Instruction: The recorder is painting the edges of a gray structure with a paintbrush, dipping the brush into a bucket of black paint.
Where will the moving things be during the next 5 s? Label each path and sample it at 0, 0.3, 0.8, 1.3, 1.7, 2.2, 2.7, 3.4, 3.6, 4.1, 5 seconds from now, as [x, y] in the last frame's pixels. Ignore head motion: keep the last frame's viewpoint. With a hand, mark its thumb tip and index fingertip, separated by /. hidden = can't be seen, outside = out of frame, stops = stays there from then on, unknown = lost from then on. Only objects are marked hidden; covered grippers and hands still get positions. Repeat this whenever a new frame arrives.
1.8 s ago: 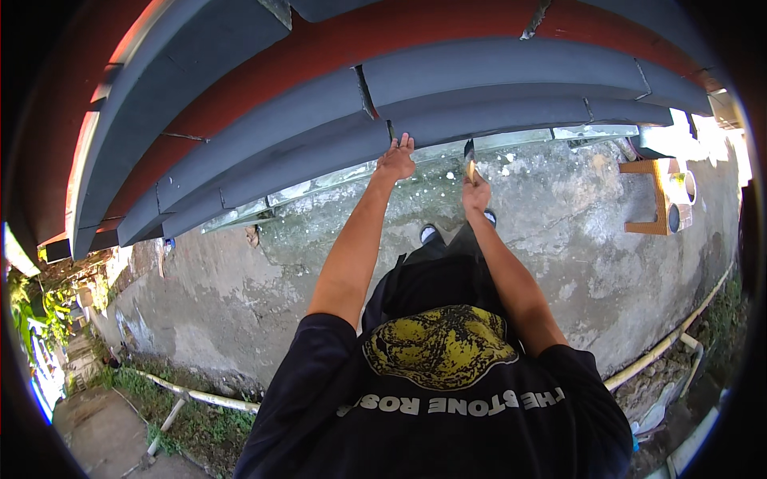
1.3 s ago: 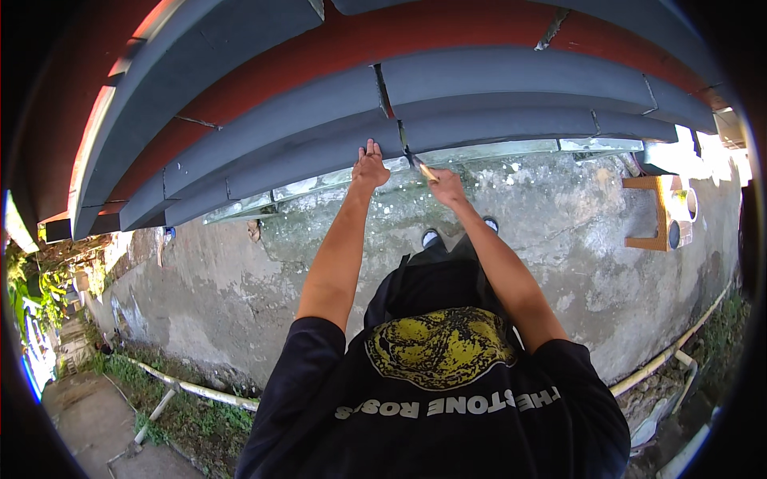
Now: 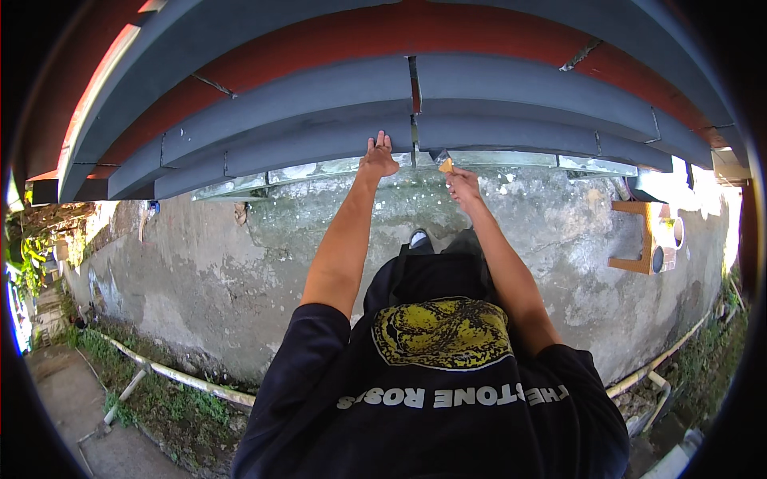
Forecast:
wooden-handled paintbrush: [446, 165] [504, 169] [495, 174] [459, 173] [437, 167] [436, 160] [459, 161] [443, 159] [481, 157] [468, 151] [481, 158]
right hand: [446, 175]/[444, 174] [496, 177]/[494, 178] [490, 184]/[489, 183] [456, 185]/[454, 185] [439, 180]/[435, 176] [441, 170]/[438, 167] [460, 170]/[459, 169] [449, 167]/[446, 165] [481, 164]/[478, 162] [473, 162]/[469, 158] [481, 168]/[479, 165]

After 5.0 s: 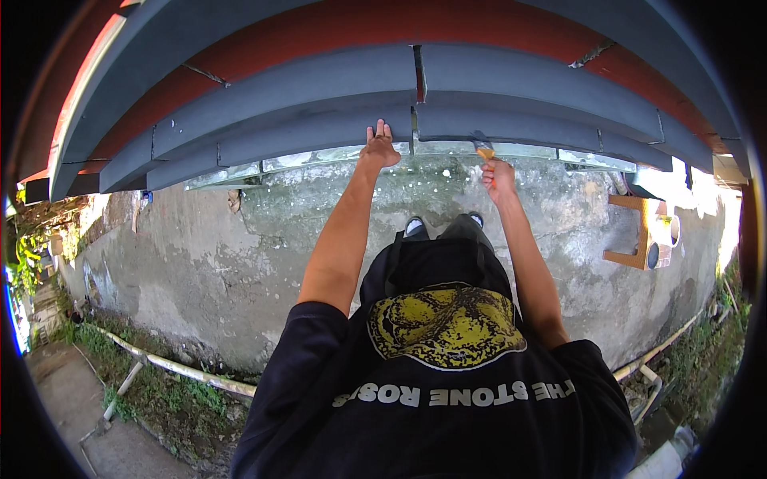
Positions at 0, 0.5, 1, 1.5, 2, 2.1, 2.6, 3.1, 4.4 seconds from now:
wooden-handled paintbrush: [484, 151] [496, 155] [494, 161] [453, 165] [471, 159] [438, 158] [438, 153] [426, 164] [460, 160]
right hand: [485, 161]/[482, 158] [499, 164]/[496, 160] [493, 169]/[490, 166] [461, 180]/[460, 163] [469, 176]/[469, 155] [444, 175]/[443, 156] [437, 167]/[436, 166] [432, 175]/[429, 174] [448, 170]/[448, 168]

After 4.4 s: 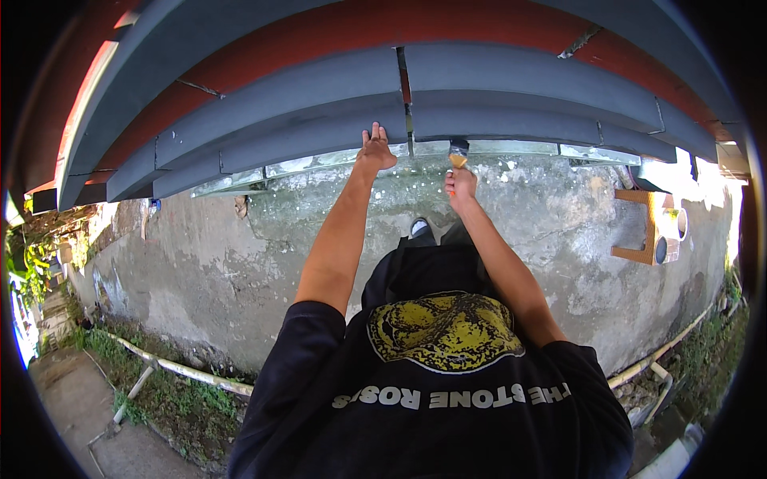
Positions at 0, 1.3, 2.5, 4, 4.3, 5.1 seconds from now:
wooden-handled paintbrush: [458, 158] [428, 166] [567, 314] [645, 288] [667, 254] [665, 254]
left hand: [389, 155]/[380, 129] [392, 154]/[382, 128] [395, 204]/[379, 188] [642, 228]/[640, 224] [650, 247]/[655, 239] [652, 249]/[657, 240]
right hand: [446, 169]/[445, 167] [430, 176]/[428, 175] [565, 320]/[561, 320] [646, 295]/[644, 294] [666, 263]/[666, 260] [665, 263]/[664, 261]

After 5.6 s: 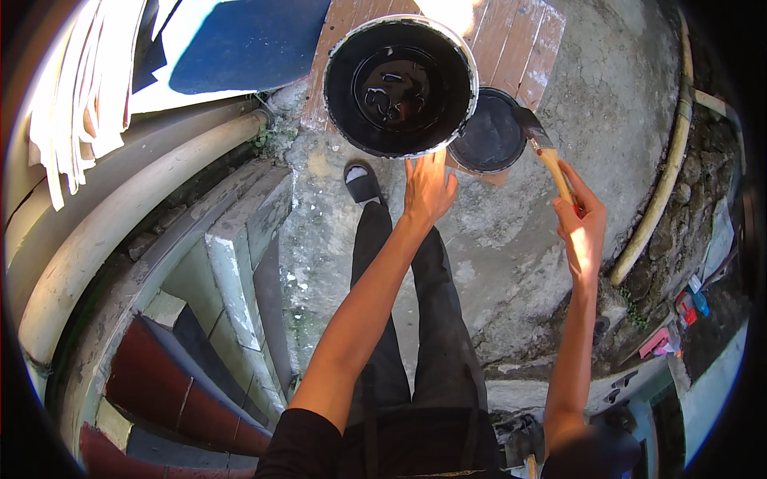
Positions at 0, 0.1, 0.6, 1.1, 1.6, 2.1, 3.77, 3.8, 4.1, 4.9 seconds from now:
wooden-handled paintbrush: [545, 153] [567, 136] [442, 96] [392, 103] [388, 112] [384, 111] [383, 111] [383, 112] [378, 109] [397, 120]
left hand: [451, 177]/[442, 141] [445, 181]/[439, 147] [379, 186]/[374, 168] [344, 157]/[339, 137] [362, 152]/[356, 137] [365, 151]/[357, 137] [368, 147]/[357, 139] [367, 147]/[356, 138] [367, 147]/[358, 138] [367, 150]/[361, 144]
right hand: [562, 202]/[564, 171] [584, 196]/[586, 160] [493, 124]/[487, 105] [422, 106]/[423, 106] [426, 101]/[422, 101] [420, 96]/[421, 100] [419, 88]/[416, 89] [418, 89]/[416, 90] [406, 81]/[405, 83] [414, 94]/[429, 83]

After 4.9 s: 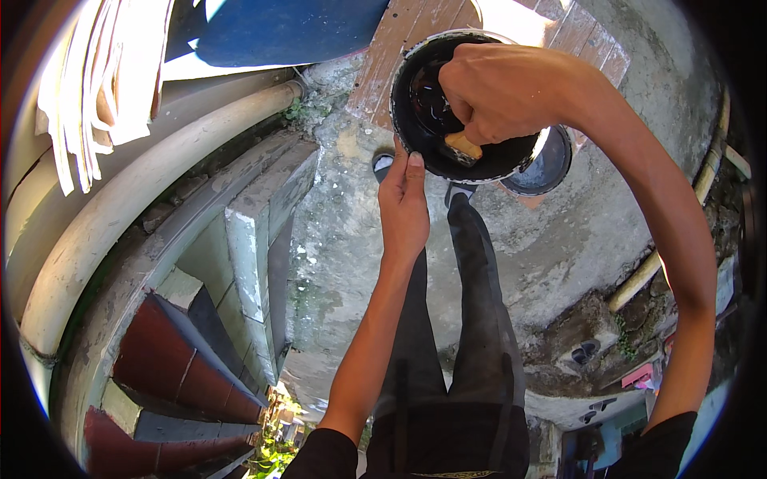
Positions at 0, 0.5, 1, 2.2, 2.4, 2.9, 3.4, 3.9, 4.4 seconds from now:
wooden-handled paintbrush: [463, 146] [454, 99] [455, 147] [473, 141] [449, 133] [454, 134] [466, 121] [497, 140] [458, 268]
left hand: [416, 160]/[406, 147] [417, 158]/[402, 142] [416, 158]/[406, 142] [419, 158]/[409, 143] [418, 160]/[406, 142] [418, 159]/[406, 142] [415, 153]/[407, 134] [407, 166]/[403, 148] [389, 344]/[392, 341]
right hand: [486, 125]/[502, 115] [488, 99]/[484, 83] [515, 154]/[487, 139] [514, 133]/[496, 125] [491, 131]/[481, 127] [502, 127]/[483, 117] [514, 124]/[495, 111] [561, 174]/[541, 156] [479, 298]/[476, 284]

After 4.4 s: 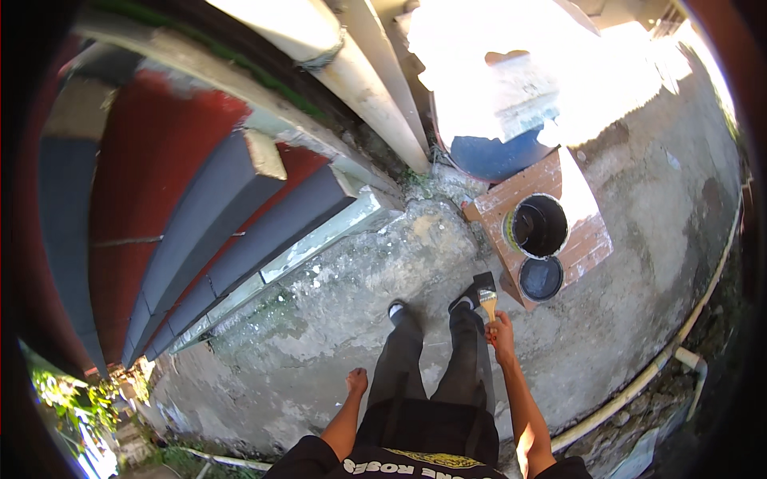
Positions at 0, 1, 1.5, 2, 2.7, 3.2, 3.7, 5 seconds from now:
wooden-handled paintbrush: [488, 301] [338, 321] [264, 325] [213, 336] [195, 340] [195, 339] [201, 336] [191, 342]
left hand: [364, 369]/[363, 370] [311, 401]/[316, 397] [277, 406]/[282, 405] [204, 364]/[201, 358] [185, 344]/[179, 332] [184, 347]/[177, 334] unknown
right hand: [491, 324]/[491, 316] [343, 331]/[345, 332] [270, 332]/[274, 333] [220, 350]/[222, 346] [201, 352]/[199, 345] [200, 349]/[199, 344] [203, 345]/[204, 340] [196, 354]/[195, 348]

